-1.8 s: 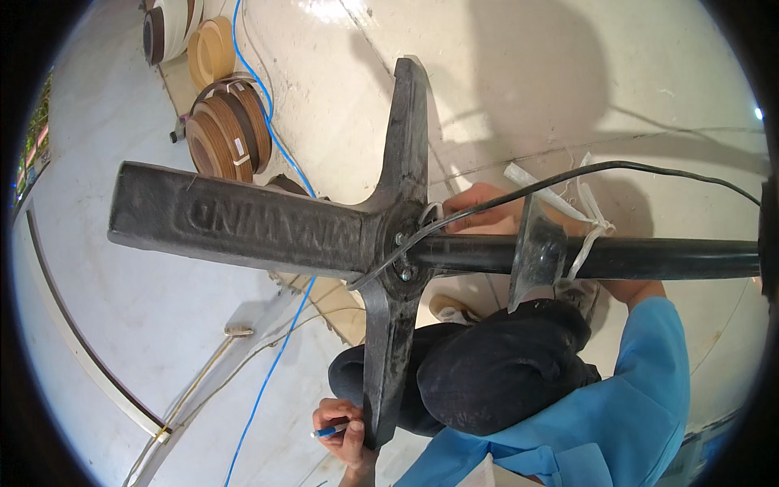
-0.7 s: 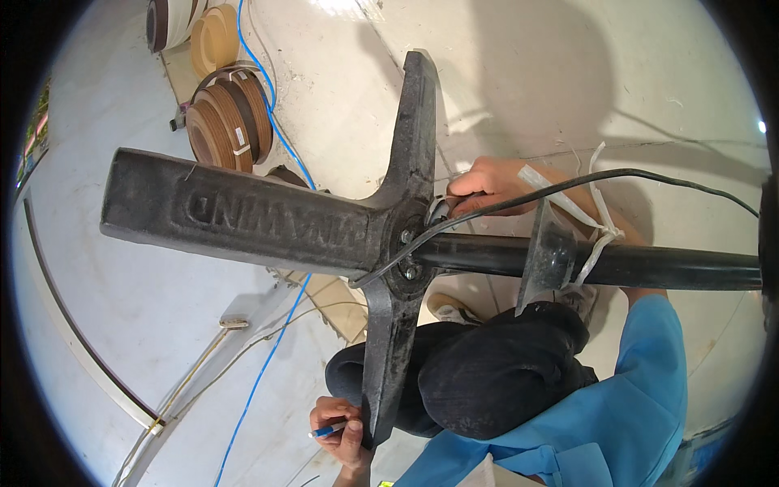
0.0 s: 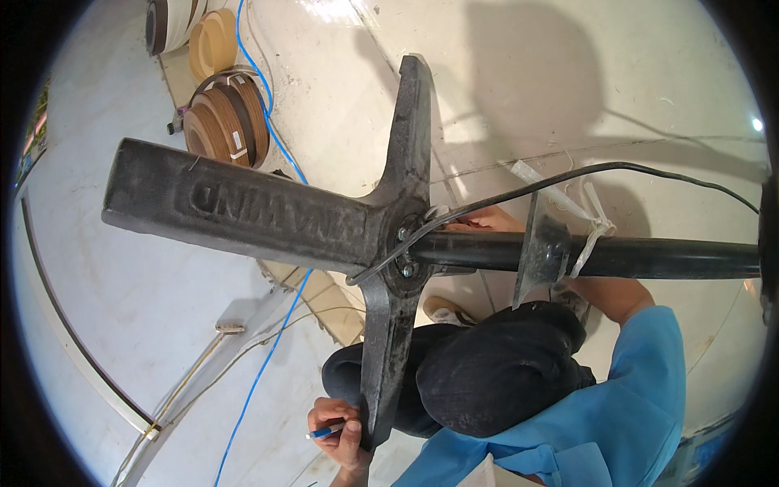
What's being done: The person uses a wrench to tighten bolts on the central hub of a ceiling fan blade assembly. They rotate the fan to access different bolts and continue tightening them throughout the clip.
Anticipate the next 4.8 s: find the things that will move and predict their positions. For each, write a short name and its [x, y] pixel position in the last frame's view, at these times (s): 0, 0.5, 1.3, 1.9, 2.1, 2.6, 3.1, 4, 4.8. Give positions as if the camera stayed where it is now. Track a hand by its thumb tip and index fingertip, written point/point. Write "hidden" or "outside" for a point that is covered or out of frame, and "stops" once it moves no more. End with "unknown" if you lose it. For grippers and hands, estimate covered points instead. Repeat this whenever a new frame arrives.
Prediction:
adjustable wrench: [436, 222] [448, 208] [447, 204] [448, 207] [446, 206] [446, 199] [445, 199] [447, 195] [446, 206]
black fan stand with cross base: [402, 250] [400, 252] [395, 259] stops
right hand: [447, 235]/[451, 234] [449, 225]/[457, 215] [455, 211]/[447, 215] [463, 220]/[461, 218] [460, 217]/[458, 215] [460, 203]/[454, 202] [465, 206]/[456, 202] [467, 204]/[456, 202] [456, 221]/[455, 216]

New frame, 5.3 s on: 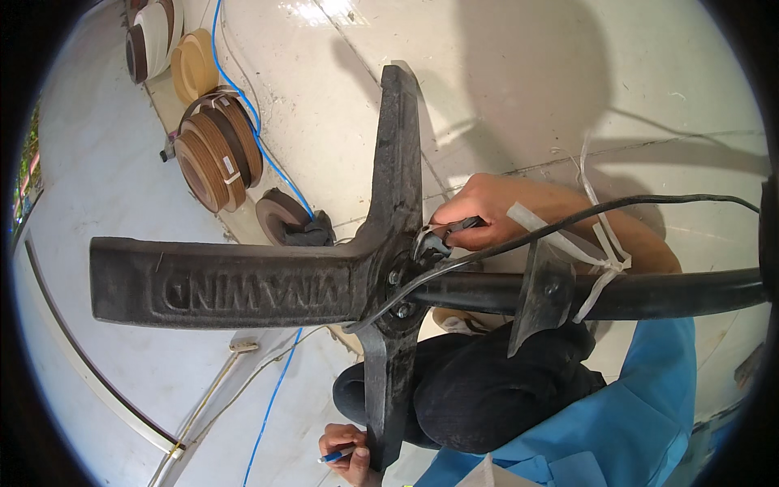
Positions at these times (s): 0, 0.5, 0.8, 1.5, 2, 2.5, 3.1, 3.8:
adjustable wrench: [442, 231] [437, 247] [442, 236] [441, 226] [441, 222] [441, 228] [441, 230] [437, 243]
right hand: [453, 250]/[447, 237] [448, 261]/[450, 257] [450, 254]/[450, 244] [451, 237]/[445, 233] [457, 234]/[445, 228] [452, 242]/[453, 235] [445, 254]/[450, 236] [445, 271]/[453, 260]

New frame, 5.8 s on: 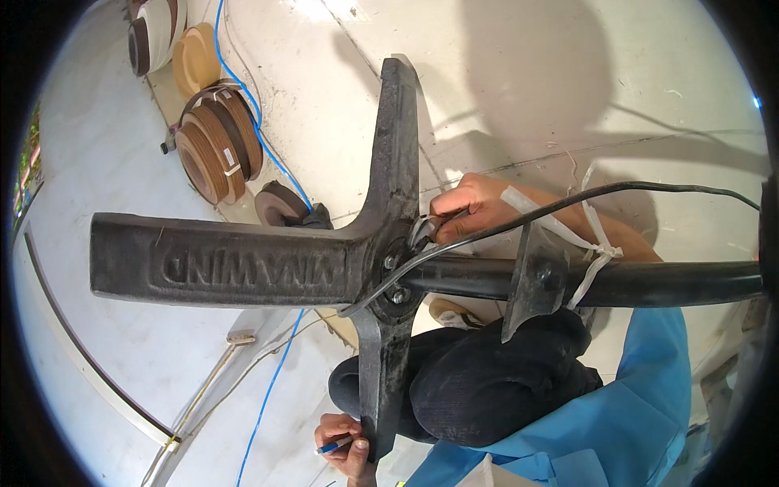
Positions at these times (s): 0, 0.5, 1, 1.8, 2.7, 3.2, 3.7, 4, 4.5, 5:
adjustable wrench: [433, 223] [434, 228] [435, 230] [432, 241] [444, 234] [433, 244] [430, 244] stops
black fan stand with cross base: [389, 273] [390, 267] [391, 271] [387, 272] [386, 275] [379, 288] [377, 288] [378, 281] stops
left hand: [365, 439]/[347, 428] [365, 437]/[346, 422] [364, 436]/[343, 422] [365, 436]/[344, 421] [344, 436]/[329, 421] [341, 428]/[328, 422] [330, 443]/[332, 421] [324, 448]/[330, 417] [328, 445]/[332, 419] [333, 445]/[333, 420]
right hand: [438, 243]/[449, 235] [440, 256]/[451, 244] [444, 252]/[454, 241] [439, 261]/[449, 258] [448, 237]/[453, 243] [443, 256]/[450, 263] [438, 251]/[441, 264] [432, 249]/[439, 259] [436, 255]/[447, 258] [435, 256]/[449, 263]

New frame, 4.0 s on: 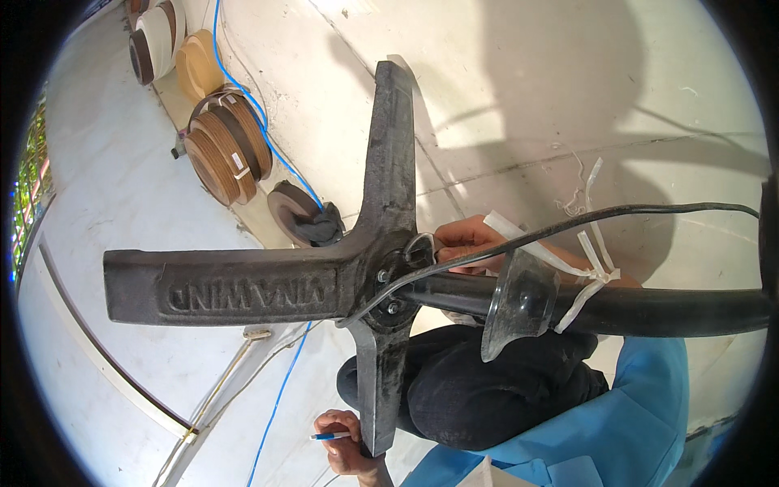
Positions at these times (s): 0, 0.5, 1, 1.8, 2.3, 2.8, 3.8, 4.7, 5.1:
adjustable wrench: [431, 247] [430, 248] [430, 247] [434, 242] [430, 231] [434, 219] [430, 229] stops
left hand: [328, 445]/[336, 416] [331, 443]/[338, 418] [336, 442]/[339, 418] [341, 438]/[342, 419] stops
right hand: [432, 258]/[441, 266] [435, 264]/[449, 265] [436, 264]/[451, 269] [437, 259]/[449, 255] [442, 248]/[443, 246] [447, 231]/[455, 227] [445, 242]/[445, 239] [436, 252]/[441, 242] [436, 247]/[437, 240]

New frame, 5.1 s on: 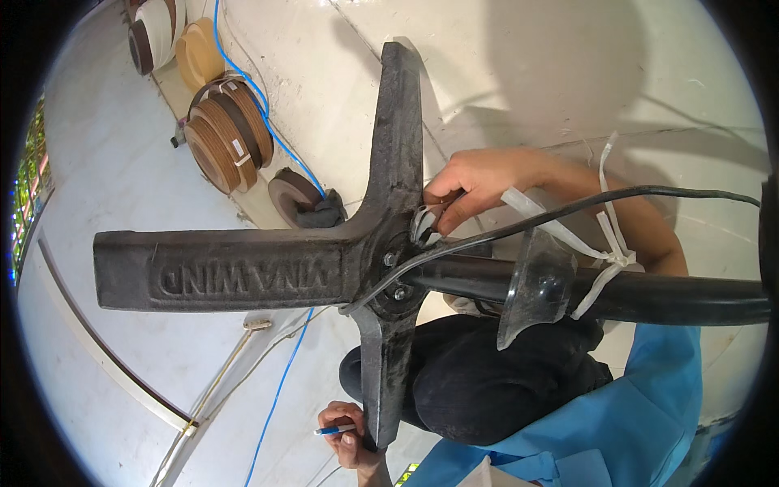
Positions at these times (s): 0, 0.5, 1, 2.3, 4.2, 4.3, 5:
adjustable wrench: [435, 213] [437, 213] [437, 229] [432, 212] [435, 225] [437, 223] [441, 203]
left hand: [346, 432]/[342, 411] [347, 434]/[342, 412] [347, 432]/[344, 412] [347, 433]/[345, 412] [361, 430]/[348, 416] stops
right hand: [443, 234]/[443, 226] [448, 234]/[445, 227] [440, 252]/[451, 252] [446, 236]/[450, 220] [436, 245]/[449, 237] [438, 248]/[451, 241] [449, 226]/[453, 216]

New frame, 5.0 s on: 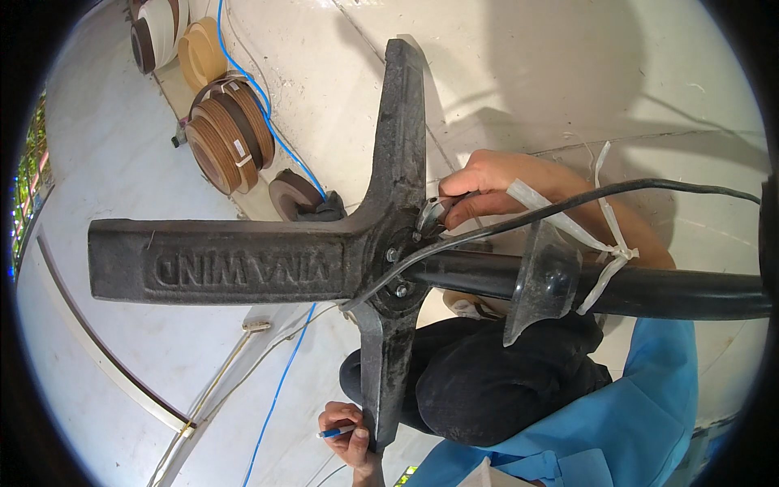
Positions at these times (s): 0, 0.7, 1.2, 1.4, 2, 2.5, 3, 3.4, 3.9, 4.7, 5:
adjustable wrench: [444, 205] [438, 204] [435, 209] [434, 210] [441, 225] [442, 212] [437, 215] [451, 211] [441, 200] [436, 202] [435, 205]
right hand: [452, 228]/[456, 218] [456, 222]/[457, 208] [448, 230]/[450, 221] [444, 232]/[453, 221] [441, 250]/[445, 251] [448, 229]/[453, 222] [443, 240]/[447, 233] [455, 237]/[462, 224] [460, 212]/[459, 198] [459, 203]/[449, 200] [457, 206]/[444, 201]

